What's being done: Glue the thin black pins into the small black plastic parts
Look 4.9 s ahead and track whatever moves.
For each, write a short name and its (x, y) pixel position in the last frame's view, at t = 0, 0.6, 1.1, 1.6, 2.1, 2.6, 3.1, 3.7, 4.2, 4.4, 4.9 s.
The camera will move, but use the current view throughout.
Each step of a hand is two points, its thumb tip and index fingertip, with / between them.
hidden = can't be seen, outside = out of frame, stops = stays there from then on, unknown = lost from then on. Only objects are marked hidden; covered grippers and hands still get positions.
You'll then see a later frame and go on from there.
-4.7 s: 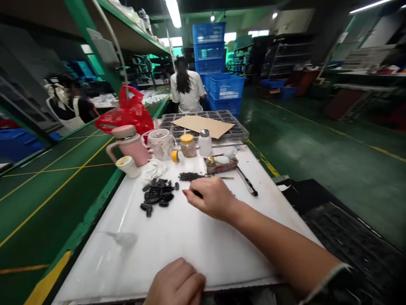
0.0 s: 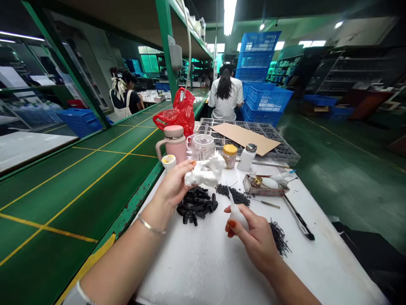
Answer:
small translucent glue bottle with needle tip: (237, 218) (238, 221) (242, 219) (246, 216) (233, 218) (225, 218) (233, 222) (247, 219) outside outside outside
crumpled white tissue: (206, 172) (205, 203) (200, 193) (195, 184) (215, 203) (205, 198) (168, 174) (181, 173) (191, 171) stops
black and silver utility knife: (299, 218) (299, 218) (299, 218) (299, 218) (299, 218) (299, 218) (299, 218) (299, 218) (302, 219) (294, 207) outside
left hand: (197, 164)/(199, 165) (226, 203)/(225, 197) unknown
right hand: (229, 220)/(226, 215) (223, 227)/(222, 220) unknown

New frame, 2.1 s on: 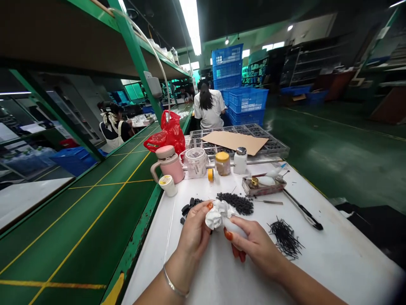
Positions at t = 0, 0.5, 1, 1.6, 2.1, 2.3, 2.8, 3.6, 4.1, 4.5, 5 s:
small translucent glue bottle with needle tip: (234, 228) (228, 229) (234, 231) (242, 224) outside outside outside outside outside outside outside
crumpled white tissue: (219, 214) (209, 211) (167, 196) (180, 190) (190, 186) stops
black and silver utility knife: (303, 210) (303, 210) (303, 210) (303, 210) (305, 210) (296, 200) outside outside outside outside outside
left hand: (212, 204)/(215, 202) (203, 202)/(204, 200) (154, 185)/(162, 183) (215, 192)/(216, 181) (234, 287)/outside outside outside outside outside outside outside
right hand: (225, 231)/(224, 238) (219, 234)/(221, 241) (225, 235)/(229, 246) (235, 229)/(229, 229) (299, 199)/(302, 202) (295, 202)/(305, 206) outside outside outside outside outside

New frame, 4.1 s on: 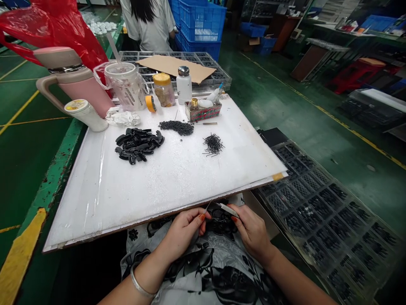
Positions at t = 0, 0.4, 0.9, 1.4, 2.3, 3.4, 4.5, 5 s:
small translucent glue bottle with needle tip: (194, 236) (194, 235) (195, 236) (192, 237) (194, 236) (195, 240) (158, 191) (130, 155)
black and silver utility knife: (231, 212) (229, 210) (227, 212) (230, 215) (225, 212) (232, 214) (261, 132) (225, 112)
left hand: (208, 213)/(212, 220) (208, 213)/(212, 220) (207, 213)/(212, 221) (205, 215)/(210, 223) (207, 214)/(212, 222) (208, 220)/(213, 230) unknown
right hand: (236, 217)/(228, 206) (236, 217)/(228, 204) (234, 220)/(226, 206) (235, 222)/(226, 212) (231, 218)/(225, 205) (218, 220)/(218, 215) (259, 138)/(251, 146) (227, 113)/(226, 111)

